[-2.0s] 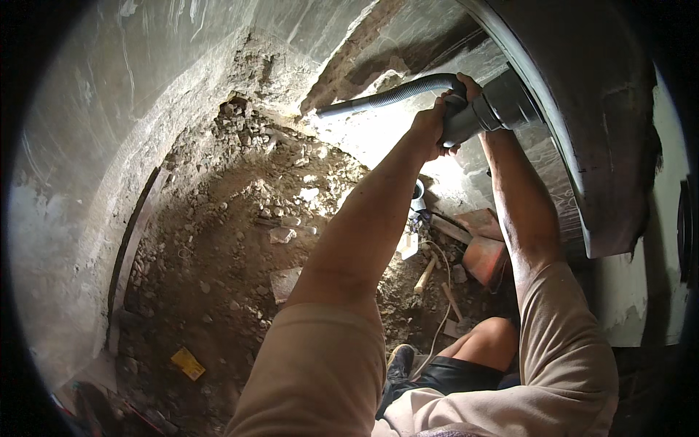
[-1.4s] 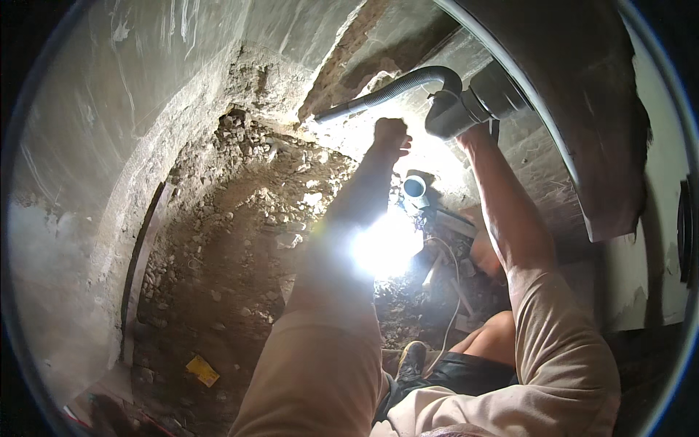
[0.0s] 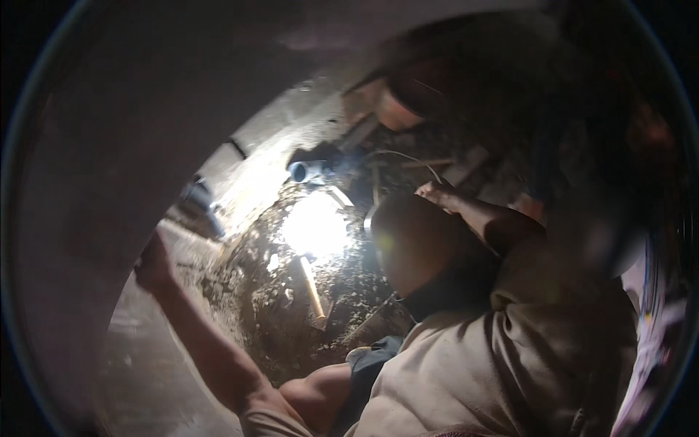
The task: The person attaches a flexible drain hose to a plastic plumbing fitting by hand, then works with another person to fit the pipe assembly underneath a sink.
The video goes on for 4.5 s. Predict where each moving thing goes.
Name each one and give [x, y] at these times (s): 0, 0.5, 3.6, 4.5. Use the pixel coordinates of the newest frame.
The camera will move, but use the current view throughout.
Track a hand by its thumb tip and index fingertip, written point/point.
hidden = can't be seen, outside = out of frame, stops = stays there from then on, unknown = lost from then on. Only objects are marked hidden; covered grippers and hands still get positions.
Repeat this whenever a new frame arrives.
left hand: [127, 247]/[129, 220] [118, 258]/[121, 221] [220, 297]/[223, 298] [233, 280]/[233, 284]
right hand: [418, 195]/[419, 200] [455, 224]/[457, 222] outside [346, 261]/[340, 253]

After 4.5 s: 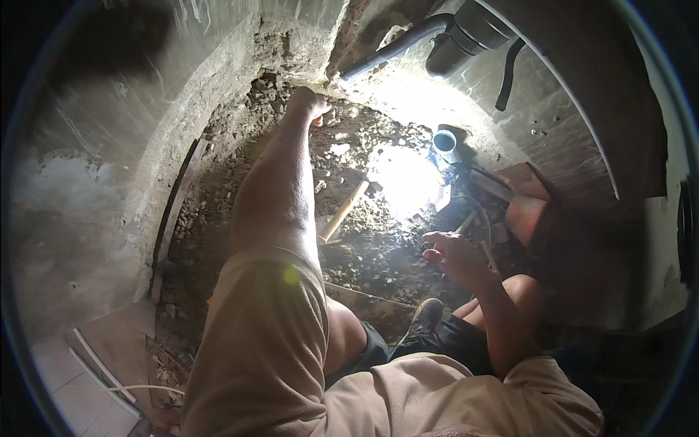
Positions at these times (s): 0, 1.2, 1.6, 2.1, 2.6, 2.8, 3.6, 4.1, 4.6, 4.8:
grey corrugated drain hose: [401, 44] [395, 37] [365, 17] [349, 7] [345, 3] [355, 6] stops
left hand: [320, 116]/[313, 117] [329, 90]/[333, 95] [326, 89]/[324, 94] [328, 87]/[327, 94] [320, 89]/[318, 92] [327, 90]/[325, 95] [326, 84]/[325, 89] [333, 84]/[330, 89] [325, 81]/[325, 88] [327, 82]/[327, 86]
right hand: [430, 254]/[429, 241] [432, 58]/[459, 45] [439, 69]/[445, 45] [440, 64]/[454, 57] [426, 61]/[447, 47] [435, 66]/[455, 54] [424, 57]/[445, 57] [430, 58]/[445, 59] [422, 55]/[438, 59] [425, 55]/[441, 56]

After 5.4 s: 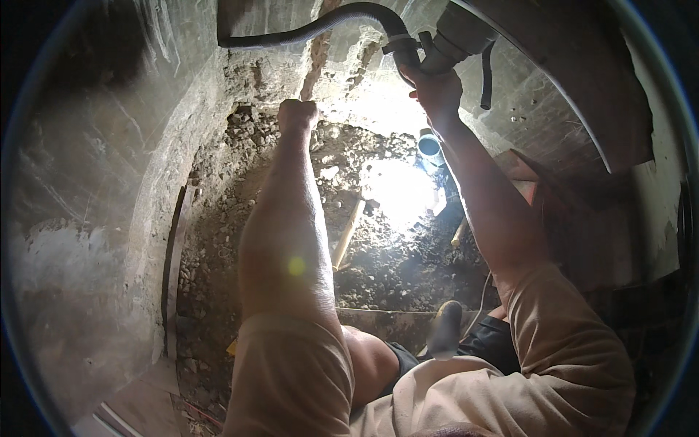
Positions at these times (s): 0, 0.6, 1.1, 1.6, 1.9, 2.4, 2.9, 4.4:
grey corrugated drain hose: [323, 23] [318, 26] [332, 26] [355, 29] [354, 28] [339, 25] [326, 21] [370, 65]
grey plastic sink trap fitting: [423, 68] [429, 73] [430, 66] [440, 64] [439, 62] [435, 64] [437, 73] [444, 79]
left hand: [301, 101]/[303, 111] [384, 48]/[371, 35] [395, 48]/[400, 38] [418, 46]/[426, 49] [415, 45]/[423, 47] [409, 46]/[406, 45] [384, 52]/[377, 59] [325, 111]/[316, 112]
right hand: [405, 69]/[420, 70] [419, 77]/[429, 61] [409, 72]/[423, 67] [419, 67]/[432, 70] [415, 67]/[429, 69] [412, 69]/[427, 57] [423, 72]/[427, 73] [359, 55]/[386, 45]

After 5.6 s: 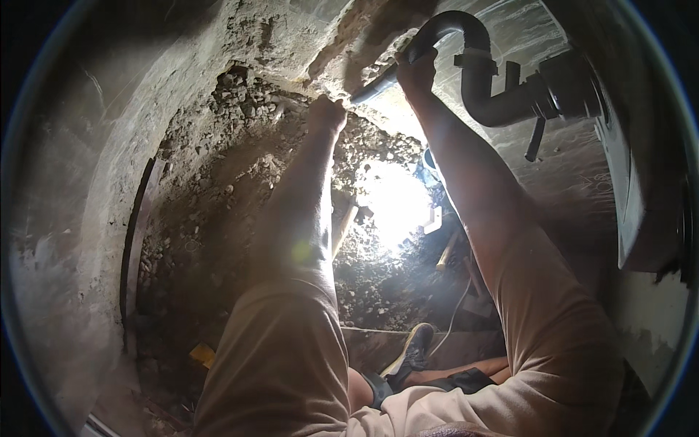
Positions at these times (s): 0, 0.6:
right hand: [394, 54]/[424, 48] [383, 53]/[403, 53]

